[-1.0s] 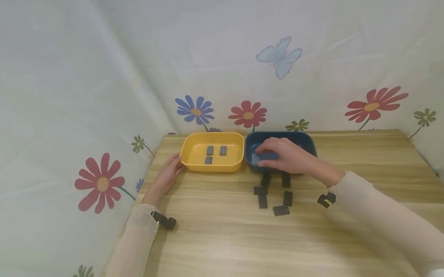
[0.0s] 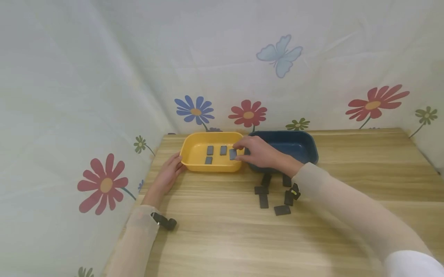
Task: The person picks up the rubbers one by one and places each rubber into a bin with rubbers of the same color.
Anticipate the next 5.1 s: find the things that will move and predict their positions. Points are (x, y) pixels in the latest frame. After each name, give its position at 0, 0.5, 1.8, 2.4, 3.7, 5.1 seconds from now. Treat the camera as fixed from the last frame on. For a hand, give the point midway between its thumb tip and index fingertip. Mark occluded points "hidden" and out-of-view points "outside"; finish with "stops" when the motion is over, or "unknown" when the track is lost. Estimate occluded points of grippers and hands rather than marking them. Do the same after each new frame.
gray-blue rubber: (233, 155) (221, 155) (220, 162) stops
left hand: (179, 153) (179, 153) (179, 154) (180, 153) (179, 153) (237, 163)
right hand: (229, 153) (218, 154) (218, 161) (218, 160) (225, 149) (286, 144)

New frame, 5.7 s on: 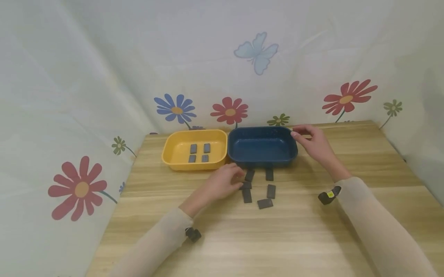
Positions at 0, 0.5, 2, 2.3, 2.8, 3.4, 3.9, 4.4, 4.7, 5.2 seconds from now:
black rubber: (246, 185) (246, 185) (244, 189) (246, 181) (251, 152) (249, 140) stops
left hand: (239, 179) (240, 182) (240, 187) (241, 180) (247, 152) (245, 140) (244, 141) stops
right hand: (286, 131) (287, 134) (285, 140) stops

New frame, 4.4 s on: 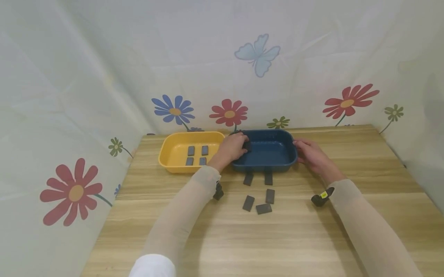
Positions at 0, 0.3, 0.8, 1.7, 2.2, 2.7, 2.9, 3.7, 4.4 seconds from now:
left hand: (242, 146) (242, 147) (242, 146) (242, 147) (244, 145) (247, 141) (246, 147) (245, 180) (245, 180)

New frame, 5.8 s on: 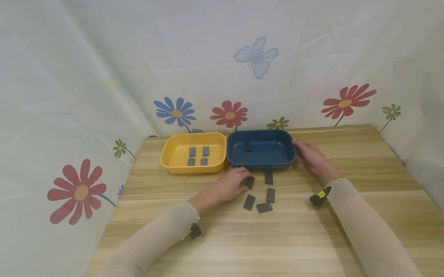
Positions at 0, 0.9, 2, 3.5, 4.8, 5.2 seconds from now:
black rubber: (250, 182) (252, 163) (258, 142) (257, 146) hidden (258, 146)
left hand: (246, 180) (248, 163) (254, 142) (253, 146) (264, 149) (265, 171)

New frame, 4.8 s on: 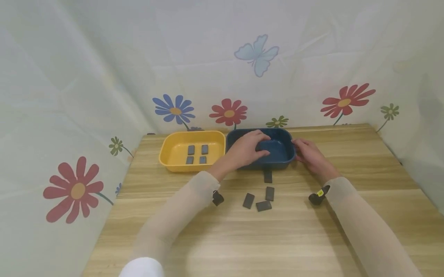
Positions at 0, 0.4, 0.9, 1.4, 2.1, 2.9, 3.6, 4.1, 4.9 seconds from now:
black rubber: (268, 176) (268, 176) (268, 177) (268, 177) (268, 181) (268, 181) (265, 183) (272, 155) (269, 134)
left hand: (264, 147) (265, 170) (264, 176) (264, 176) (263, 179) (263, 180) (261, 182) (267, 155) (264, 135)

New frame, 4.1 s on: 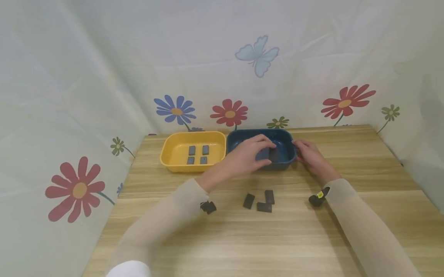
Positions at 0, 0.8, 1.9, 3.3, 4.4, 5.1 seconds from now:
black rubber: (273, 155) (270, 135) (268, 145) hidden (268, 145) (268, 145)
left hand: (267, 155) (264, 135) (262, 145) (267, 139) (249, 196) (247, 200)

